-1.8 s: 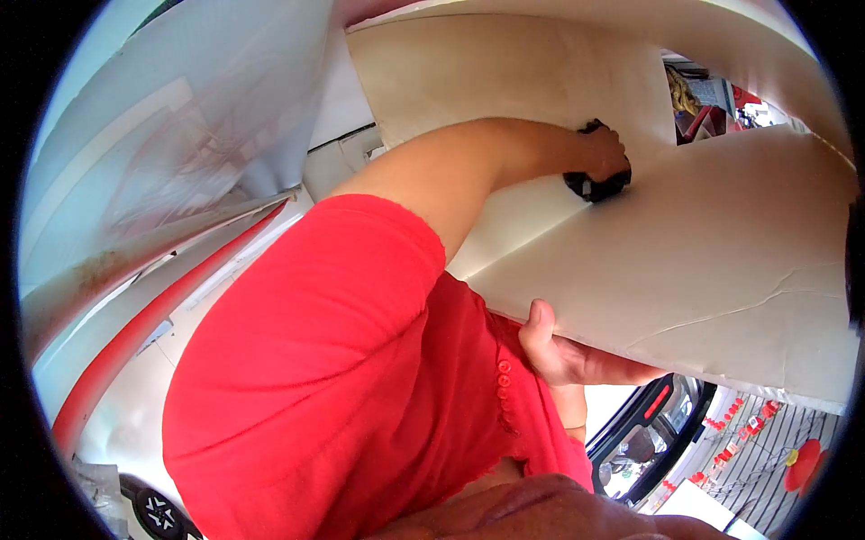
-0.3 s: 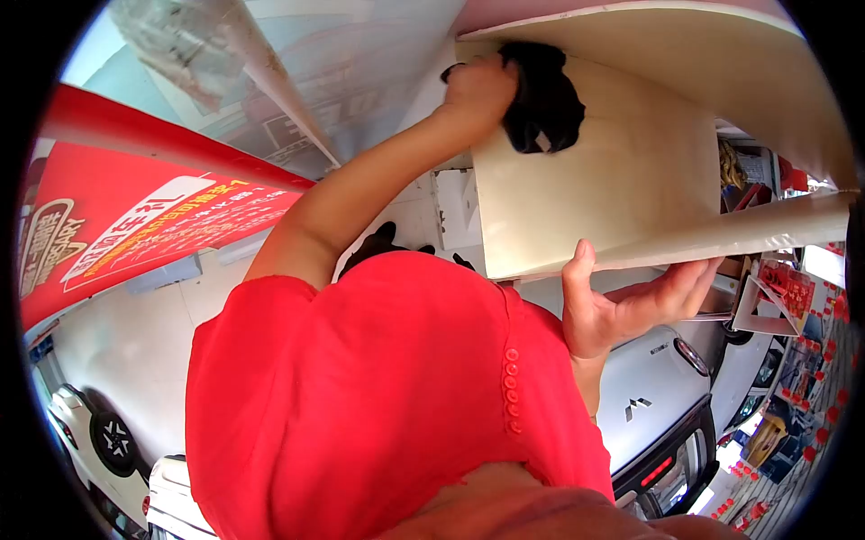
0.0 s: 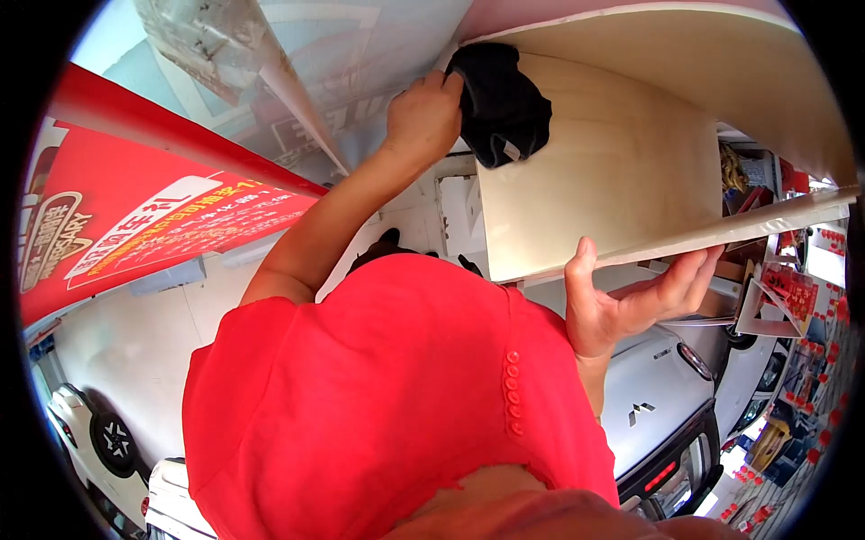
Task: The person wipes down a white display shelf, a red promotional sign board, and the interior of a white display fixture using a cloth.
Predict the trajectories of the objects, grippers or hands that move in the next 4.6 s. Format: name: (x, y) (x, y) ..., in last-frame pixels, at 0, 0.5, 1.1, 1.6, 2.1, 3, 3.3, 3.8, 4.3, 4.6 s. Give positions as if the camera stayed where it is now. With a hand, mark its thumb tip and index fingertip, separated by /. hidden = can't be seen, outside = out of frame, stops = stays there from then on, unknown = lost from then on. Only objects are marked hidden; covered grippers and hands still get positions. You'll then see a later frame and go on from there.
dark navy cloth: (501, 105) (517, 104) (541, 100) (599, 102) (609, 174) (515, 99) (495, 110) (566, 128) (525, 130) (527, 129)
left hand: (445, 108)/(455, 86) (516, 119)/(526, 76) (572, 118)/(582, 77) (633, 111)/(640, 81) (628, 212)/(644, 207) (522, 110)/(521, 42) (517, 128)/(535, 91) (602, 100)/(607, 89) (576, 68)/(577, 64) (512, 100)/(502, 86)

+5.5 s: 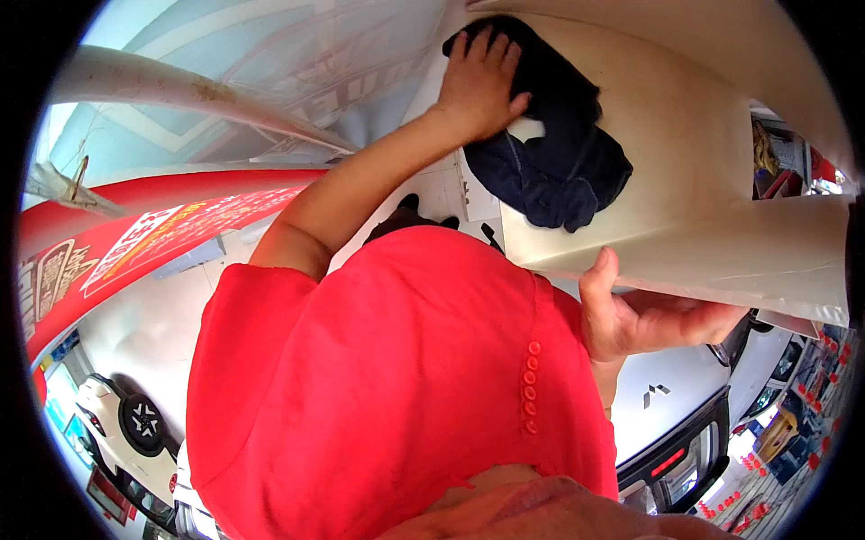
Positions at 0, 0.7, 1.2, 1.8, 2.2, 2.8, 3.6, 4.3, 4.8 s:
dark navy cloth: (551, 135) (565, 173) (578, 180) (585, 190) (611, 167) (614, 204) (547, 163) (545, 148) (525, 106)
left hand: (523, 87)/(519, 44) (572, 166)/(592, 139) (605, 159)/(620, 133) (642, 173)/(651, 161) (661, 94)/(657, 81) (693, 194)/(699, 181) (585, 190)/(589, 189) (561, 221)/(575, 210) (552, 140)/(553, 120)
right hand: (613, 243)/(751, 273) (604, 245)/(747, 277) (590, 241)/(743, 292) (590, 250)/(741, 308) (585, 263)/(733, 284) (595, 259)/(720, 265) (617, 247)/(749, 251) (630, 242)/(735, 237) (628, 256)/(754, 267)

